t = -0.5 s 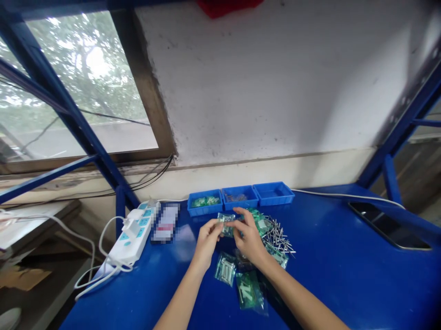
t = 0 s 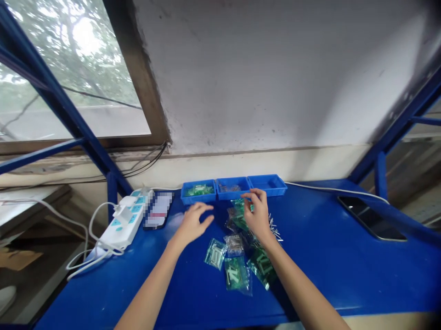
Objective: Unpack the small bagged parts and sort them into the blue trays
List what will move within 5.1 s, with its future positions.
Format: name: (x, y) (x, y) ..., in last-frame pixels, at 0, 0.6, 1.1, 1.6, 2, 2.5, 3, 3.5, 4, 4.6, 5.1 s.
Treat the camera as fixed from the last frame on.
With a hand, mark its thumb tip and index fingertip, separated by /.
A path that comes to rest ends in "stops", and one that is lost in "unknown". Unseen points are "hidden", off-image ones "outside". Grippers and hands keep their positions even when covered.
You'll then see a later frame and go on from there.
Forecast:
small bag of green parts: (216, 254) (216, 238) (210, 221) (218, 215) (209, 215) (215, 215) (193, 184) hidden hidden hidden hidden
small bag of green parts: hidden hidden hidden hidden hidden hidden hidden hidden hidden (219, 223) (209, 213)
left hand: (210, 216)/(211, 208) (214, 230)/(213, 222) (211, 223)/(210, 220) (215, 227)/(218, 225) (206, 215)/(205, 219) (215, 225)/(219, 228) (193, 191)/(192, 189) (218, 236)/(230, 232) (219, 233)/(228, 232) (217, 216)/(221, 223) (206, 210)/(207, 213)
right hand: (247, 200)/(241, 198) (241, 205)/(236, 206) (222, 214)/(219, 218) (221, 214)/(222, 212) (221, 224)/(211, 224) (221, 216)/(216, 220) (229, 213)/(220, 209) (258, 197)/(255, 198) (249, 213)/(244, 202) (227, 219)/(220, 209) (221, 216)/(221, 214)

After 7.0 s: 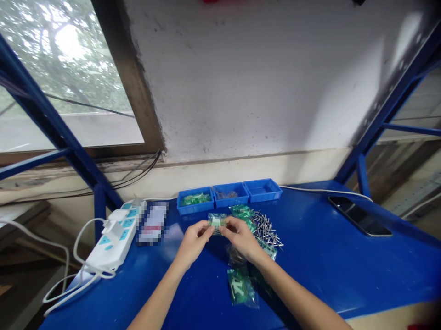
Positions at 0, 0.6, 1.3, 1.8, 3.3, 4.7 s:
small bag of green parts: (240, 285) (240, 285) (240, 285) (240, 285) (229, 271) (219, 225)
left hand: (215, 226)/(216, 231) (209, 222)/(212, 223) (209, 221)/(217, 228) (209, 216)/(209, 219) (234, 267)/(233, 257) (214, 234)/(214, 235)
right hand: (219, 226)/(221, 230) (224, 223)/(221, 225) (228, 229)/(216, 227) (243, 209)/(238, 208) (241, 221)/(240, 212) (225, 224)/(228, 227)

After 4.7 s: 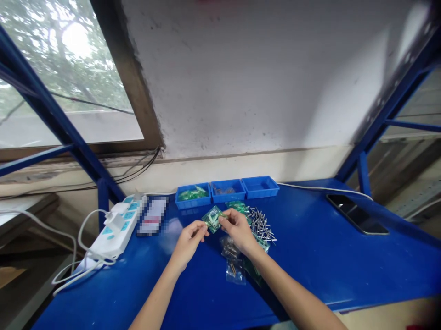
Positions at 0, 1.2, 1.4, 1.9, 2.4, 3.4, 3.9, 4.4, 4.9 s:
small bag of green parts: (256, 263) (256, 263) (256, 263) (256, 263) (256, 263) (256, 263) (263, 269) (254, 245) (241, 248)
clear bag of metal parts: (229, 247) (229, 247) (229, 247) (229, 247) (229, 247) (229, 247) (246, 252) hidden hidden
left hand: (208, 227)/(208, 228) (203, 223)/(200, 218) (205, 226)/(205, 225) (200, 220)/(209, 228) (206, 226)/(206, 223) (196, 204)/(188, 191) (255, 263)/(254, 242) (248, 249)/(251, 243) (260, 263)/(259, 250)
right hand: (219, 217)/(221, 221) (216, 227)/(212, 229) (220, 213)/(217, 226) (219, 222)/(213, 222) (216, 218)/(214, 231) (236, 207)/(231, 205) (261, 195)/(256, 197) (258, 200)/(254, 201) (249, 203)/(249, 204)

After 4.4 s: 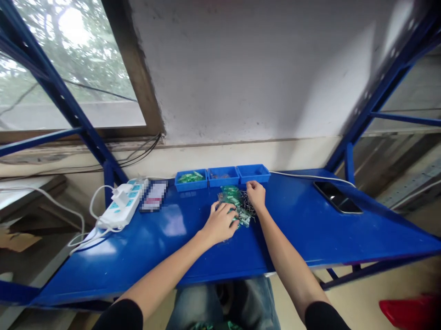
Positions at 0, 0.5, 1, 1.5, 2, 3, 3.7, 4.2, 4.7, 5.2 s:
small bag of green parts: (241, 217) (230, 219) (223, 229) stops
small bag of green parts: hidden hidden (227, 209) (216, 194) (210, 193) (212, 193) (211, 199) (209, 202) stops
left hand: (236, 221)/(239, 217) (245, 231)/(246, 221) (231, 209)/(236, 208) (210, 200)/(215, 197) (209, 195)/(210, 195) (212, 201)/(214, 195) (210, 197)/(209, 196) (208, 203)/(210, 198) (208, 202)/(210, 198) (210, 200)/(211, 197)
right hand: (248, 183)/(245, 185) (241, 186)/(241, 188) (238, 185)/(237, 187) (218, 191)/(219, 187) (216, 199)/(213, 198) (218, 192)/(215, 197) (216, 198)/(212, 197) (211, 200)/(210, 204) (211, 201)/(210, 201) (212, 201)/(210, 200)

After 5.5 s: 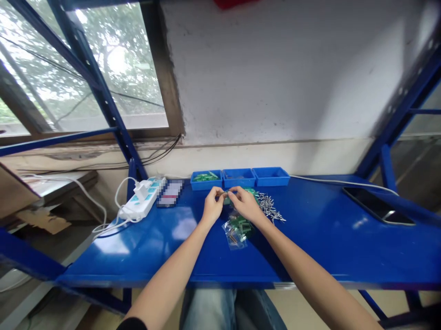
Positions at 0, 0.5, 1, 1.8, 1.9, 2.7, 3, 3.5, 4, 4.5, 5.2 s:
small bag of green parts: (226, 197) (232, 187) (197, 158) hidden hidden hidden hidden hidden hidden hidden hidden
clear bag of metal parts: hidden hidden hidden hidden hidden (235, 204) (234, 197) (235, 194) (234, 190) (269, 160) hidden
clear bag of metal parts: hidden hidden hidden hidden hidden hidden hidden hidden hidden (236, 206) (235, 195)
left hand: (224, 195)/(225, 195) (234, 199)/(235, 198) (197, 166)/(198, 161) (236, 201)/(236, 204) (236, 202)/(235, 204) (240, 208)/(235, 209) (230, 191)/(228, 197) (229, 188)/(233, 200) (227, 193)/(229, 192) (235, 205)/(232, 204) (233, 199)/(234, 201)
right hand: (229, 193)/(228, 194) (236, 191)/(235, 187) (228, 198)/(226, 196) (248, 193)/(249, 187) (248, 194)/(247, 188) (254, 192)/(250, 189) (245, 187)/(245, 186) (238, 193)/(236, 189) (240, 193)/(235, 195) (271, 162)/(272, 164) (237, 188)/(237, 189)

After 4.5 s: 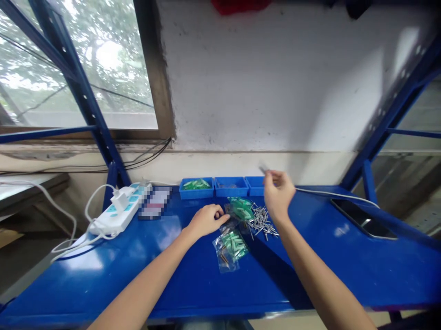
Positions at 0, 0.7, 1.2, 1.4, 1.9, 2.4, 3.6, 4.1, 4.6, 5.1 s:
clear bag of metal parts: (228, 218) (227, 206) (224, 201) (227, 204) hidden hidden hidden hidden hidden hidden
clear bag of metal parts: hidden hidden hidden hidden (228, 223) (222, 226) (221, 195) (231, 191) hidden hidden
clear bag of metal parts: hidden hidden hidden hidden hidden hidden hidden (228, 217) (225, 213) (228, 203)
left hand: (228, 217)/(224, 216) (225, 211)/(227, 212) (220, 201)/(222, 203) (226, 209)/(228, 208) (227, 229)/(225, 223) (225, 230)/(219, 228) (216, 197)/(217, 200) (228, 216)/(226, 215) (221, 215)/(222, 212) (222, 212)/(226, 211)
right hand: (267, 173)/(267, 174) (230, 199)/(229, 199) (229, 206)/(226, 206) (230, 199)/(229, 210) (322, 158)/(321, 158) (234, 199)/(234, 198) (227, 202)/(223, 201) (240, 189)/(240, 191) (242, 183)/(243, 181) (230, 203)/(229, 195)

